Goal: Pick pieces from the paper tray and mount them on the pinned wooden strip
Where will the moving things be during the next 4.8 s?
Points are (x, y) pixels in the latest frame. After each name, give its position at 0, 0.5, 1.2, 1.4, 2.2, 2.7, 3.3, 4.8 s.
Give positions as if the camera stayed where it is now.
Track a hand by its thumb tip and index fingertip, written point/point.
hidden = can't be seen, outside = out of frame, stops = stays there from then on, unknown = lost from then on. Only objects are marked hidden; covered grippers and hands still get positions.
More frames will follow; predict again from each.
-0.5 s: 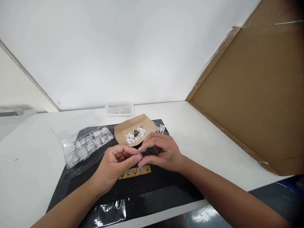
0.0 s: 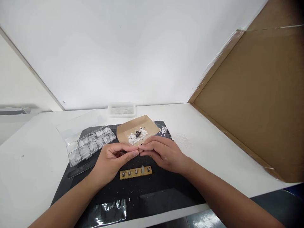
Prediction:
long black nail file: (84, 168) (84, 168) (84, 168) (84, 168) (93, 181) (126, 124) (134, 130) (136, 130)
clear artificial nail tip: (139, 149) (149, 131) (147, 136) (146, 135) (147, 135) (150, 131) (141, 129) (138, 132)
left hand: (137, 152)/(138, 149) (119, 146)/(117, 150) (97, 171)/(98, 158) (98, 167)/(99, 155) (100, 163)/(99, 155) (121, 129)/(121, 128) (131, 138)/(134, 134) (132, 136)/(136, 137)
right hand: (144, 152)/(139, 149) (152, 132)/(149, 131) (147, 135)/(150, 139) (147, 135)/(149, 138) (148, 136)/(147, 137) (151, 132)/(150, 135) (143, 128)/(144, 131) (141, 129)/(142, 134)

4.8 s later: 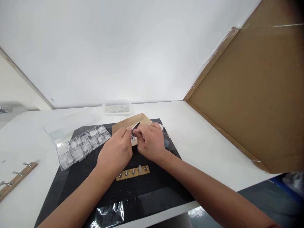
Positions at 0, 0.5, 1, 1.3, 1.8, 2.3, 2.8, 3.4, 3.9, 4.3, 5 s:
long black nail file: (133, 129) (133, 126) (134, 125) (133, 126) (132, 128) (133, 128) (133, 126) (120, 134) (91, 160) (76, 171) (76, 171)
clear artificial nail tip: (135, 130) (137, 126) (138, 123) (137, 124) (134, 130) (136, 129) (136, 127) (142, 130) (143, 134) (140, 135) (140, 140)
left hand: (128, 135)/(133, 135) (127, 136)/(133, 135) (126, 137)/(132, 132) (127, 137)/(133, 134) (127, 136)/(134, 133) (127, 136)/(134, 134) (127, 136)/(133, 132) (114, 141)/(121, 127) (90, 162)/(100, 154) (138, 139)/(142, 141) (140, 139)/(140, 140)
right hand: (137, 127)/(139, 133) (138, 126)/(139, 131) (138, 126)/(139, 131) (139, 125)/(140, 131) (138, 126)/(139, 132) (139, 125)/(140, 131) (138, 126)/(140, 132) (145, 128)/(148, 131) (148, 130)/(152, 133) (143, 134)/(147, 138) (143, 139)/(148, 145)

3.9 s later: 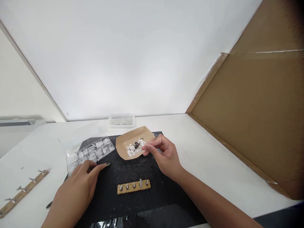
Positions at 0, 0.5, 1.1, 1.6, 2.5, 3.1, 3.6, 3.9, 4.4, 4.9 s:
long black nail file: (95, 171) (82, 180) stops
clear artificial nail tip: (143, 148) (141, 149) (141, 152) (143, 157) (149, 179) (148, 180) (148, 180) (149, 180) (149, 180) hidden
left hand: (94, 172)/(104, 165) (138, 152)/(143, 154) (141, 153)/(141, 154) (143, 157)/(144, 163) (135, 157)/(139, 148) (139, 168)/(141, 158) (142, 171)/(142, 170) (147, 184)/(146, 187) (149, 189)/(150, 188) (149, 183)/(146, 185)
right hand: (147, 143)/(152, 147) (144, 148)/(147, 151) (144, 152)/(148, 159) (139, 161)/(144, 154) (147, 189)/(151, 178) (146, 190)/(151, 177) (146, 190)/(152, 179) (146, 191)/(150, 178) (153, 193)/(152, 173) (154, 171)/(154, 164)

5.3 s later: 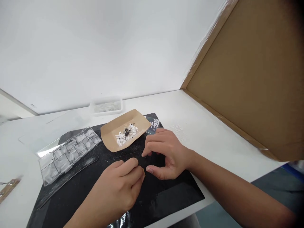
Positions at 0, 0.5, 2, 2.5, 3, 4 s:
clear artificial nail tip: hidden hidden hidden hidden (158, 120) (132, 149)
left hand: (142, 178)/(138, 180) (142, 173)/(136, 180) (113, 149)/(119, 128) (115, 150)/(124, 134) (112, 147)/(122, 139) (129, 157)/(132, 153)
right hand: (146, 169)/(146, 157) (146, 162)/(146, 154) (173, 108)/(171, 109) (160, 119)/(156, 116) (157, 119)/(159, 120) (131, 142)/(135, 151)

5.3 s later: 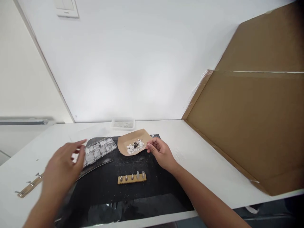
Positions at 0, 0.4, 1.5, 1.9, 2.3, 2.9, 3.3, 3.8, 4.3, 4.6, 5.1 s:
long black nail file: (93, 169) (93, 169) (93, 169) (93, 169) (91, 173) (97, 150) (125, 139) (130, 140) stops
clear artificial nail tip: (147, 144) (148, 145) (146, 149) (146, 148) (146, 149) (144, 144) (138, 135) (138, 138) stops
left hand: (85, 149)/(86, 142) (61, 165)/(54, 160) (75, 182)/(73, 172) (85, 178)/(82, 172) (85, 180)/(85, 178) (101, 165)/(106, 149) (130, 149)/(132, 135) (131, 142)/(132, 149) (130, 142)/(129, 153) (131, 145)/(133, 154) (130, 145)/(133, 150)
right hand: (147, 144)/(148, 145) (149, 144)/(149, 145) (146, 148)/(147, 150) (146, 149)/(147, 151) (146, 150)/(147, 152) (143, 145)/(145, 148) (138, 135)/(140, 138) (139, 138)/(139, 141) (136, 140)/(137, 144) stops

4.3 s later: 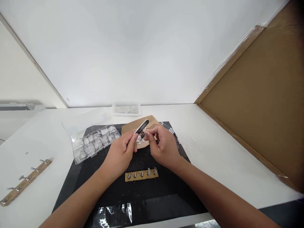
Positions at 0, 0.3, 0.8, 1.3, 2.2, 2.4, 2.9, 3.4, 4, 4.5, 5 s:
long black nail file: (138, 132) (140, 134) (139, 134) (137, 133) (139, 135) (140, 133) (141, 134) (122, 146) (105, 156) (91, 165) (91, 165)
clear artificial nail tip: (145, 132) (145, 133) (144, 130) (140, 134) (142, 133) (144, 129) (144, 130) (145, 141) (142, 149) (139, 151) (143, 155)
left hand: (138, 134)/(136, 147) (140, 138)/(142, 148) (139, 139)/(142, 143) (138, 137)/(140, 144) (138, 141)/(139, 149) (139, 140)/(139, 150) (139, 141)/(139, 150) (120, 152)/(125, 145) (130, 148)/(130, 152) (137, 149)/(140, 148) (141, 156)/(139, 154)
right hand: (146, 132)/(147, 136) (148, 132)/(149, 136) (147, 130)/(148, 135) (144, 130)/(145, 136) (146, 130)/(147, 135) (146, 130)/(147, 136) (146, 129)/(147, 135) (147, 139)/(151, 143) (146, 147)/(151, 154) (143, 150)/(150, 160) (146, 154)/(150, 160)

